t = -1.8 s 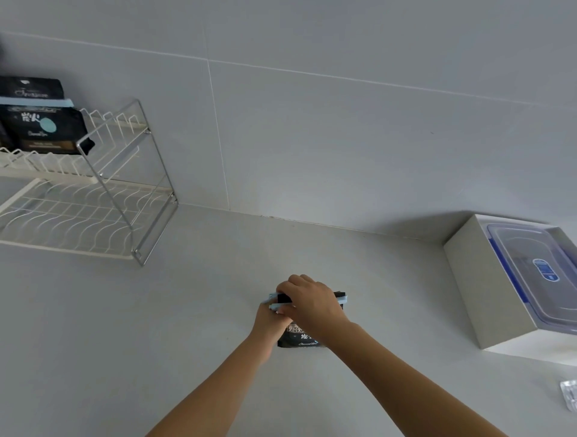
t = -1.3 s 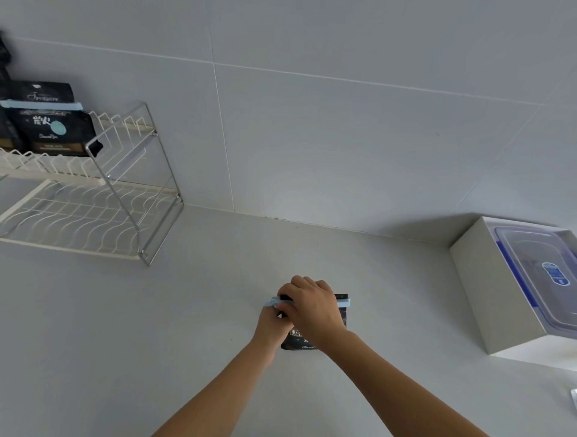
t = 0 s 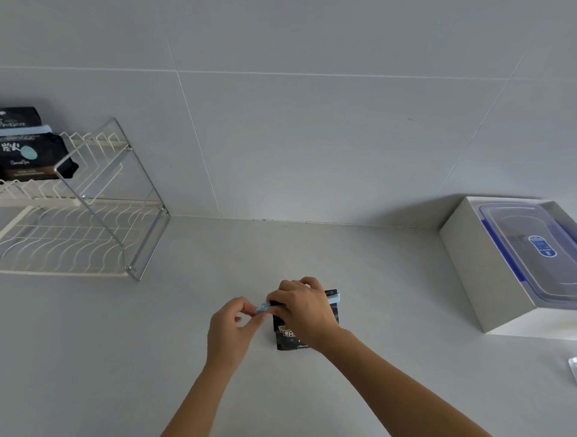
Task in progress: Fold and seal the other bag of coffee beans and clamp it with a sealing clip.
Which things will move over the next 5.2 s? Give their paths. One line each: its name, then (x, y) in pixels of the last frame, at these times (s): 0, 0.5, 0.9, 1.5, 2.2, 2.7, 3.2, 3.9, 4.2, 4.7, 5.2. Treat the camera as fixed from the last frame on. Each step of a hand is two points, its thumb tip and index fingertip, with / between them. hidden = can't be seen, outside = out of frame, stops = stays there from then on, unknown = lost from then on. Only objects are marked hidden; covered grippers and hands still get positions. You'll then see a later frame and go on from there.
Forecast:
black coffee bean bag: (305, 323) (303, 324) (304, 325) (305, 327) (305, 329) (306, 328) (306, 327) (306, 328) (307, 329) (311, 332) (323, 324)
light blue sealing clip: (298, 304) (299, 306) (299, 308) (300, 309) (301, 313) (303, 311) (302, 311) (309, 319) (311, 321) (315, 325) (330, 309)
left hand: (268, 311)/(258, 317) (264, 317)/(258, 322) (265, 321)/(255, 324) (262, 315)/(260, 325) (263, 317)/(253, 337) (262, 316)/(256, 338) (260, 315)/(255, 336) (274, 305)/(277, 321) (274, 308)/(274, 325) (278, 311)/(276, 339) (301, 283)/(312, 293)
right hand: (268, 298)/(269, 300) (267, 306)/(267, 304) (266, 310)/(268, 306) (265, 312)/(266, 307) (263, 312)/(266, 312) (266, 314)/(270, 310) (264, 314)/(270, 309) (280, 308)/(281, 313) (272, 314)/(275, 309) (281, 318)/(284, 323) (359, 312)/(352, 303)

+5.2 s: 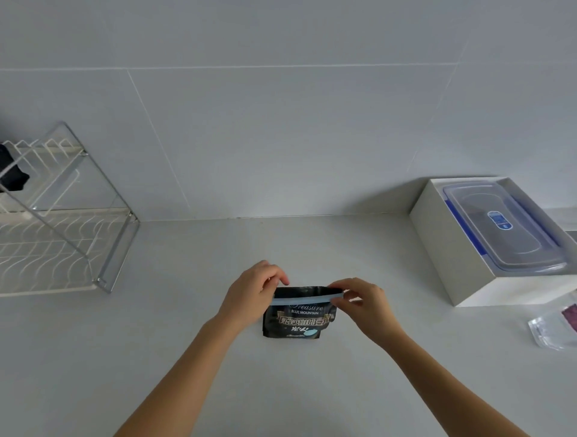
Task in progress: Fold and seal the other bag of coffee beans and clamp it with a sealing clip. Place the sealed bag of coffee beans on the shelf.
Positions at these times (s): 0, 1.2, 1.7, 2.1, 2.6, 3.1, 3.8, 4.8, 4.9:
black coffee bean bag: (299, 315) (305, 352) (297, 353) (298, 359) (288, 349) (282, 346) (213, 315) outside outside
light blue sealing clip: (306, 299) (299, 357) (292, 350) (287, 344) (280, 337) (280, 319) (218, 278) outside outside
left hand: (275, 277)/(286, 286) (319, 313)/(302, 329) (306, 298)/(295, 310) (310, 313)/(296, 329) (287, 325)/(276, 327) (262, 313)/(260, 309) (186, 316)/(185, 307) outside outside
right hand: (334, 300)/(327, 291) (321, 294)/(320, 303) (304, 297)/(304, 311) (311, 305)/(310, 319) (299, 300)/(292, 310) (283, 329)/(291, 313) (222, 314)/(239, 291) outside outside

